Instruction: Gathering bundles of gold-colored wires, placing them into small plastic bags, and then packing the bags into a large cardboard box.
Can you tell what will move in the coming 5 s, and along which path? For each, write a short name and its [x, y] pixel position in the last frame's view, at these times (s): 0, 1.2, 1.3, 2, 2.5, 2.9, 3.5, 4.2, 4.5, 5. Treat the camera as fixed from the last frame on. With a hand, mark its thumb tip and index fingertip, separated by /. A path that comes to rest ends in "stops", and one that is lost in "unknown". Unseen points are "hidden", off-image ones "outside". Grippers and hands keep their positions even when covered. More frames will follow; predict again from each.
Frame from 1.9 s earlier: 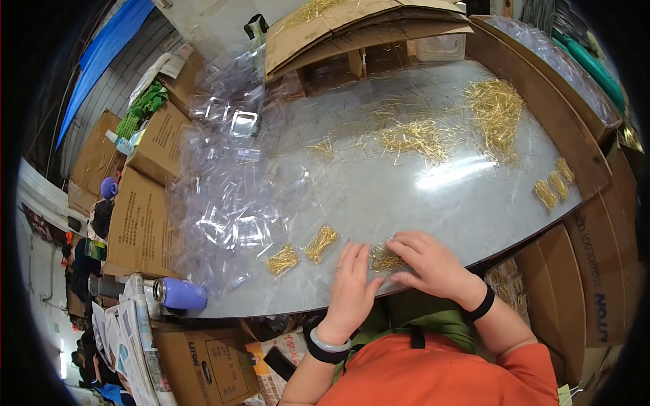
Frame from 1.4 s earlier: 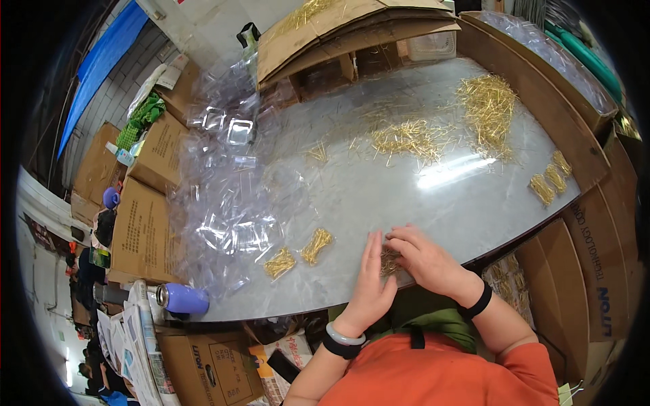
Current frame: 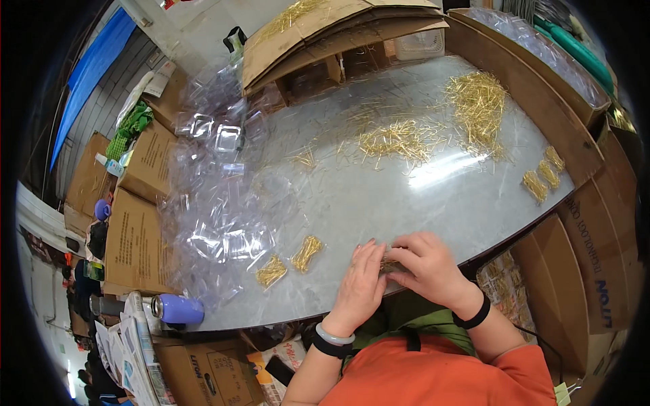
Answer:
small bunch of gold wires: [388, 265] [382, 262] [380, 262] [380, 260] [390, 265] [392, 264] [375, 273] [373, 270] [375, 271] [364, 317]
clear plastic pack of gold wires: [270, 271] [270, 271] [270, 271] [270, 271] [270, 271] [270, 271] [270, 271] [272, 284] [316, 328] [360, 321]
left hand: [384, 275]/[382, 244] [378, 276]/[369, 237] [377, 276]/[368, 236] [367, 272]/[372, 241] [384, 274]/[382, 243] [380, 274]/[379, 247] [382, 283]/[365, 244] [260, 297]/[263, 302] [300, 340]/[301, 344] [354, 326]/[355, 329]
right hand: [400, 269]/[392, 256] [399, 271]/[385, 245] [397, 271]/[383, 247] [386, 294]/[383, 282] [398, 278]/[392, 252] [394, 284]/[398, 245] [394, 276]/[380, 261] [394, 274]/[380, 260] [395, 274]/[381, 261] [382, 321]/[366, 311]

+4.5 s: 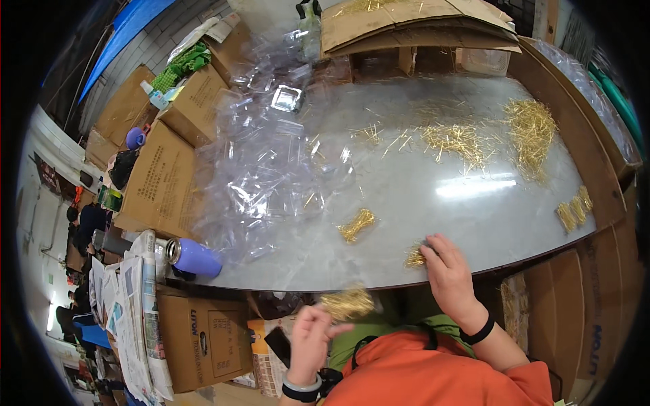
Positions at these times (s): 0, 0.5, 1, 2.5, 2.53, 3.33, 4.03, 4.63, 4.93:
small bunch of gold wires: [416, 257] [396, 301] hidden hidden hidden hidden hidden hidden hidden
clear plastic pack of gold wires: [346, 303] [391, 305] [398, 265] [411, 258] [410, 258] [416, 257] [401, 261] [424, 250] [435, 248]
left hand: [326, 313]/[326, 317] [381, 309]/[382, 312] [384, 271]/[382, 268] [405, 273]/[398, 244] [405, 272]/[397, 244] [406, 271]/[405, 251] [367, 274]/[381, 233] [423, 279]/[411, 246] [428, 278]/[422, 246]
right hand: [434, 264]/[426, 249] [411, 308]/[400, 295] [411, 271]/[408, 262] [425, 262]/[431, 239] [425, 262]/[430, 240] [417, 270]/[424, 247] [397, 284]/[405, 248] [424, 271]/[433, 238] [423, 267]/[436, 236]

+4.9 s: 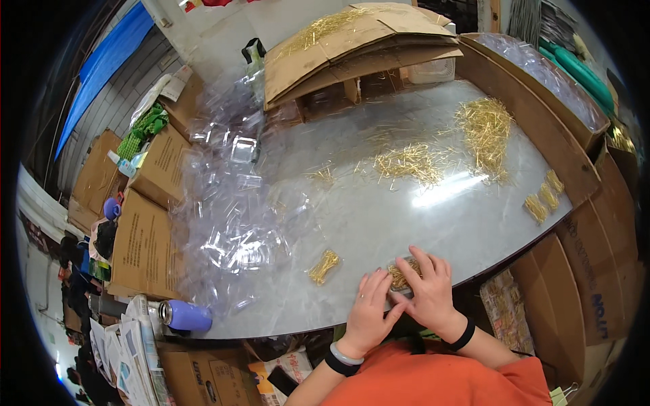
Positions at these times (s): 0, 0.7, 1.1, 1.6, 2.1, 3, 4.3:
clear plastic pack of gold wires: [403, 274] [395, 276] [404, 273] [403, 278] [403, 286] [393, 280] [422, 268]
left hand: [402, 302]/[390, 274] [397, 287]/[384, 258] [393, 287]/[389, 259] [397, 291]/[393, 265] [394, 297]/[394, 272] [396, 308]/[368, 259] [427, 304]/[409, 260]
right hand: [395, 292]/[402, 262] [401, 295]/[399, 259] [414, 289]/[413, 254] [413, 286]/[414, 261] [403, 305]/[401, 273] [392, 298]/[395, 269] [416, 297]/[434, 246]

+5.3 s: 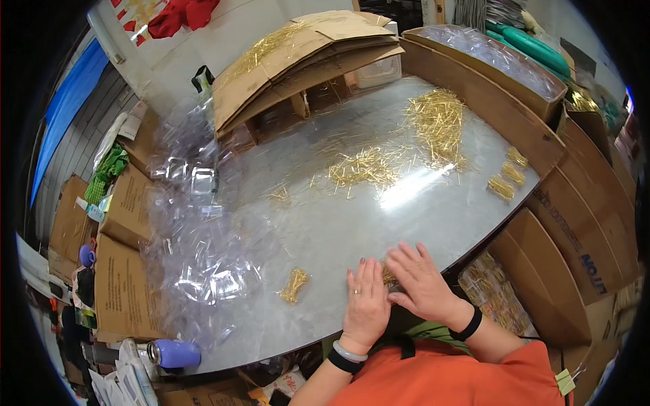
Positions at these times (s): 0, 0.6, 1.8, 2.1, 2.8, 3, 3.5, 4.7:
clear plastic pack of gold wires: [389, 274] [383, 272] [487, 206] [485, 205] [507, 247] [530, 293] [514, 355] hidden
clear plastic pack of gold wires: [501, 188] [501, 188] [501, 188] [499, 184] [525, 221] [548, 270] [529, 341] hidden
left hand: [386, 291]/[377, 263] [383, 293]/[370, 262] [382, 295]/[361, 266] [380, 295]/[361, 266] [367, 293]/[348, 267] [361, 289]/[345, 262] [339, 288]/[337, 263] [347, 287]/[334, 266]
right hand: [389, 297]/[387, 260] [393, 284]/[392, 256] [506, 200]/[501, 205] [504, 198]/[501, 207] [530, 241]/[527, 247] [548, 291]/[546, 294] [525, 354]/[525, 357] [538, 288]/[534, 293]

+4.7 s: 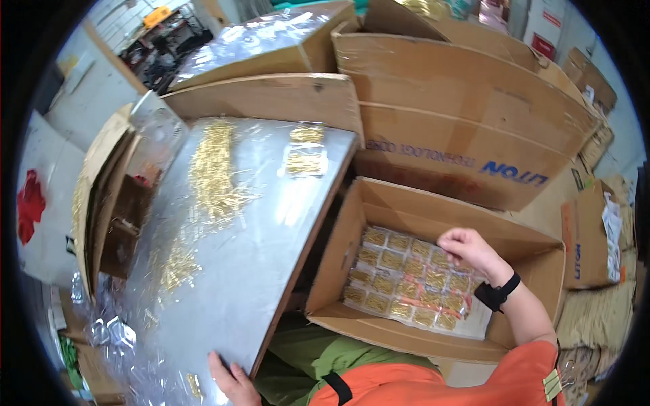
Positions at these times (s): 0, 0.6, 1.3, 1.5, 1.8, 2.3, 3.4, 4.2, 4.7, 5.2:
pair of clear plastic packs of gold wires: [306, 149] [310, 145] [335, 162] [389, 203] [469, 280] [474, 316] hidden hidden hidden hidden
few loose gold wires: hidden hidden hidden hidden hidden hidden hidden [157, 281] [173, 297] [205, 331]
left hand: [229, 364]/[212, 353] [249, 359]/[223, 348] [249, 358]/[221, 347] [245, 360]/[219, 350] [230, 362]/[212, 351] [222, 362]/[207, 351] [240, 364]/[221, 352] [229, 384]/[203, 378] [231, 383]/[206, 377] [228, 387]/[209, 378]
right hand: [440, 242]/[440, 248] [325, 138]/[331, 142] [356, 153]/[360, 162] [407, 194]/[412, 202] [476, 281]/[479, 285] [483, 315]/[483, 317] [445, 259]/[444, 254] [163, 282]/[155, 282] [178, 298]/[169, 298] [217, 334]/[203, 330]

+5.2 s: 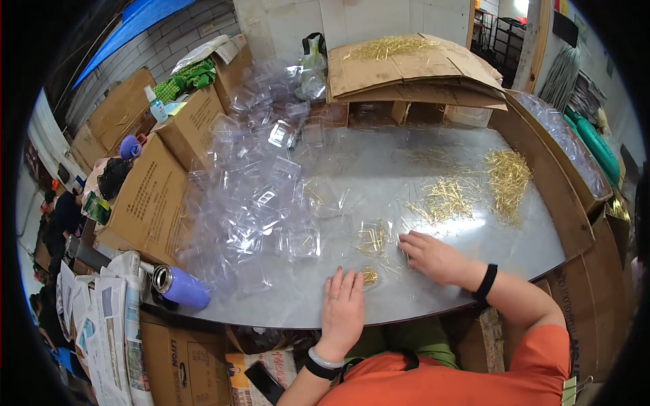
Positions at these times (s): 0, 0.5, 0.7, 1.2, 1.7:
few loose gold wires: [402, 247] [399, 267] [397, 275] [401, 275] [389, 278]
left hand: [360, 298]/[358, 275] [365, 315]/[366, 297] [382, 317]/[378, 295] [399, 311]/[384, 276] [384, 307]/[379, 276]
right hand: [410, 259]/[401, 243] [409, 283]/[410, 259] [414, 289]/[411, 268] [408, 296]/[406, 276] [408, 297]/[398, 283]

